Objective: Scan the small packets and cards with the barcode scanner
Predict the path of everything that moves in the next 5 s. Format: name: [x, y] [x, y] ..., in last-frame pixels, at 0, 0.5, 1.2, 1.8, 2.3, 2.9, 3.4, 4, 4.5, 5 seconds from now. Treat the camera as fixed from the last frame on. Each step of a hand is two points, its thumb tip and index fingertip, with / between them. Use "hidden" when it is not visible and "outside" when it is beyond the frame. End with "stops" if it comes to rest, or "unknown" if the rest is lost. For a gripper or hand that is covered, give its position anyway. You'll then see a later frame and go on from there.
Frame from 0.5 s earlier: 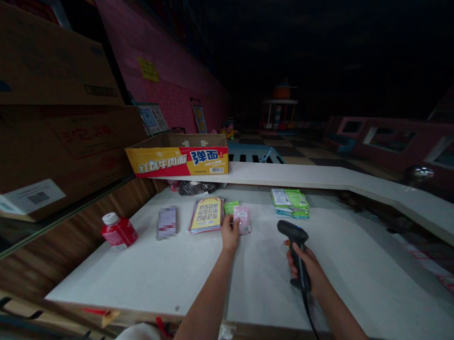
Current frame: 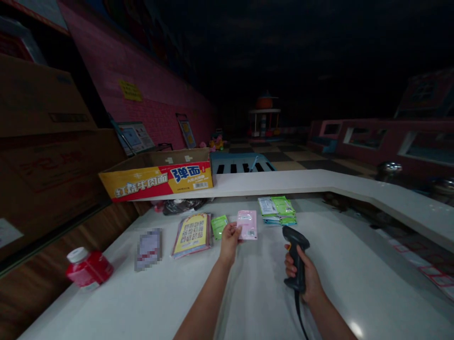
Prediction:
black barcode scanner: [297, 255] [296, 253] [296, 253] [298, 255] [296, 253] [298, 255] [295, 259] [272, 283] [281, 270] [301, 254]
small pink packet: [247, 225] [270, 206] stops
small green packet: [220, 225] [220, 225] [220, 225] [220, 225] [220, 225] [225, 226] [230, 234] [228, 231] [228, 232] [233, 232]
left hand: [242, 226]/[239, 226] [270, 205]/[265, 207] [266, 205]/[263, 205] [268, 224]/[271, 220] [274, 222]/[275, 215] [231, 235]/[227, 230] [226, 238]/[225, 232] [222, 237]/[222, 235] [222, 236]/[223, 235] [229, 231]/[228, 233]
right hand: [295, 246]/[287, 248] [295, 243]/[287, 246] [295, 242]/[288, 247] [296, 244]/[290, 248] [296, 244]/[289, 247] [296, 247]/[290, 248] [292, 250]/[285, 252] [260, 278]/[263, 282] [274, 261]/[270, 263] [300, 246]/[294, 247]

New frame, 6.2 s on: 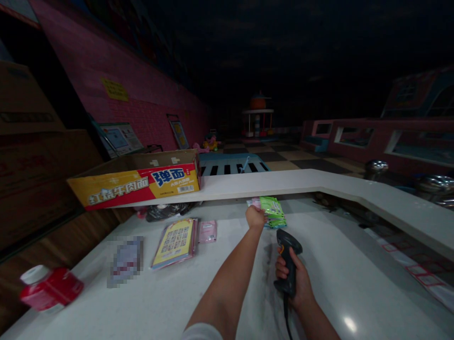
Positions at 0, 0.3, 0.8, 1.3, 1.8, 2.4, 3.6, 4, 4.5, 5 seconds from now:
black barcode scanner: [288, 258] [289, 259] [290, 261] [290, 261] [279, 267] [259, 300] [291, 261] stops
small pink packet: [207, 230] [207, 230] [211, 231] [221, 236] [219, 239] [220, 239] [258, 211] [259, 206] stops
left hand: [264, 211]/[262, 211] [256, 212]/[256, 214] [221, 237]/[215, 231] [223, 243]/[214, 234] [213, 242]/[212, 242] [211, 244]/[212, 240] [255, 214]/[251, 213] [258, 209]/[254, 206] [258, 208]/[252, 205] [262, 216]/[258, 210]
right hand: [288, 248]/[281, 251] [288, 249]/[281, 251] [288, 252]/[281, 253] [288, 251]/[282, 252] [273, 259]/[268, 261] [246, 299]/[250, 301] [289, 251]/[284, 255] stops

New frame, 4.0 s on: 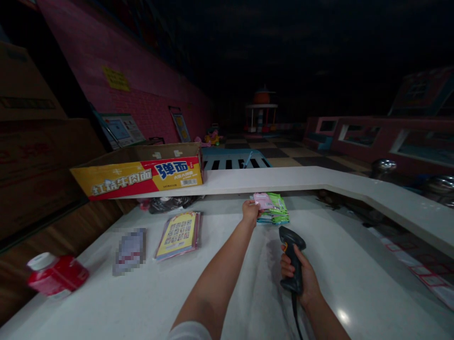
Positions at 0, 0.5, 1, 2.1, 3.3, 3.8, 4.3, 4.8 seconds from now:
black barcode scanner: [293, 255] [292, 255] [292, 255] [292, 255] [294, 263] [294, 264] [283, 272] [254, 319]
yellow sticker card: [177, 234] [177, 234] [177, 234] [177, 234] [173, 242] [205, 229] [213, 229] [213, 229]
left hand: [261, 204]/[257, 201] [261, 204]/[255, 201] [265, 211]/[261, 205] [270, 212]/[264, 203] [170, 256]/[157, 253] [201, 258]/[199, 251] [207, 255]/[207, 251] [205, 257]/[206, 252]
right hand: [293, 245]/[286, 249] [292, 245]/[286, 248] [292, 246]/[287, 250] [292, 246]/[286, 249] [291, 256]/[287, 254] [290, 256]/[285, 255] [275, 266]/[274, 265] [239, 317]/[245, 314]

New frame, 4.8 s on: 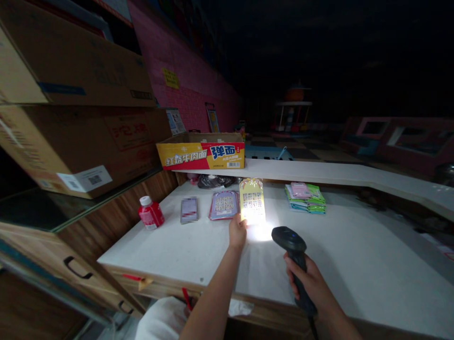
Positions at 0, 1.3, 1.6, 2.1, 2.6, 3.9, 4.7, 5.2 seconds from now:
black barcode scanner: [296, 262] [287, 243] [289, 241] [321, 232] [332, 231] [334, 232] [330, 235] [327, 237]
yellow sticker card: [252, 201] [252, 202] [252, 201] [259, 205] [267, 208] [295, 219] stops
purple sticker card: [224, 204] [224, 204] [224, 204] [224, 204] [224, 204] [224, 204] [220, 205] [247, 203]
right hand: [285, 256]/[286, 259] [277, 237]/[281, 244] [281, 234]/[281, 238] [323, 225]/[314, 227] [338, 225]/[326, 225] [339, 228]/[329, 227] [333, 231]/[323, 229] [327, 230]/[320, 231]

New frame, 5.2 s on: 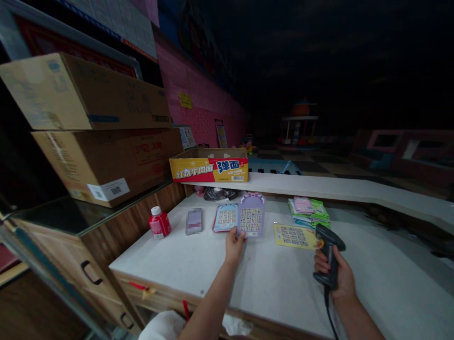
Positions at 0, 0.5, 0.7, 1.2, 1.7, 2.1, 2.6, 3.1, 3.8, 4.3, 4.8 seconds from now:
black barcode scanner: [329, 253] [290, 265] [290, 272] [295, 273] [284, 259] [324, 252] [340, 252] [339, 251] [336, 250] [324, 253] [325, 256]
purple sticker card: [250, 215] [245, 214] [245, 214] [245, 214] [245, 214] [251, 215] [271, 226] [297, 232] [298, 229] [293, 234] [293, 234]
left hand: [247, 230]/[244, 228] [244, 230]/[243, 227] [244, 231]/[243, 227] [243, 232]/[243, 229] [245, 230]/[243, 228] [249, 231]/[247, 230] [254, 223]/[251, 224] [278, 219]/[275, 222] [288, 241]/[282, 229] [244, 222]/[242, 216] [223, 226]/[213, 224]
right hand: [329, 246]/[322, 246] [280, 259]/[280, 259] [279, 266]/[280, 269] [284, 266]/[286, 270] [275, 254]/[277, 257] [325, 245]/[318, 247] [344, 249]/[336, 245] [344, 247]/[336, 245] [339, 245]/[332, 246] [324, 248]/[317, 248] [324, 249]/[317, 248]

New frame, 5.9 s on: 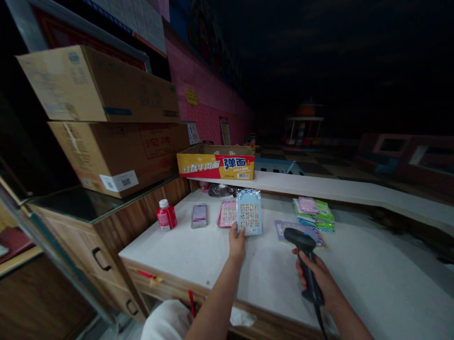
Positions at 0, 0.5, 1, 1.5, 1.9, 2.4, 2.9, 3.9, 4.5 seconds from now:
black barcode scanner: [305, 258] [288, 265] [286, 262] [305, 252] [326, 251] [333, 251] [331, 249] [315, 252] [315, 252]
light blue sticker card: [249, 212] [249, 212] [249, 212] [250, 212] [254, 213] [283, 223] [293, 231] [298, 230] [300, 230]
left hand: [246, 226]/[243, 222] [246, 226]/[244, 222] [246, 226]/[243, 222] [246, 227]/[244, 222] [249, 227]/[247, 223] [272, 216]/[267, 216] [285, 234]/[275, 220] [288, 241]/[284, 227] [293, 245]/[291, 226]
right hand: [299, 251]/[296, 252] [279, 257]/[281, 263] [276, 254]/[278, 260] [300, 245]/[295, 247] [325, 247]/[314, 246] [335, 248]/[319, 244] [333, 244]/[319, 241] [316, 246]/[303, 247] [315, 246]/[303, 248]

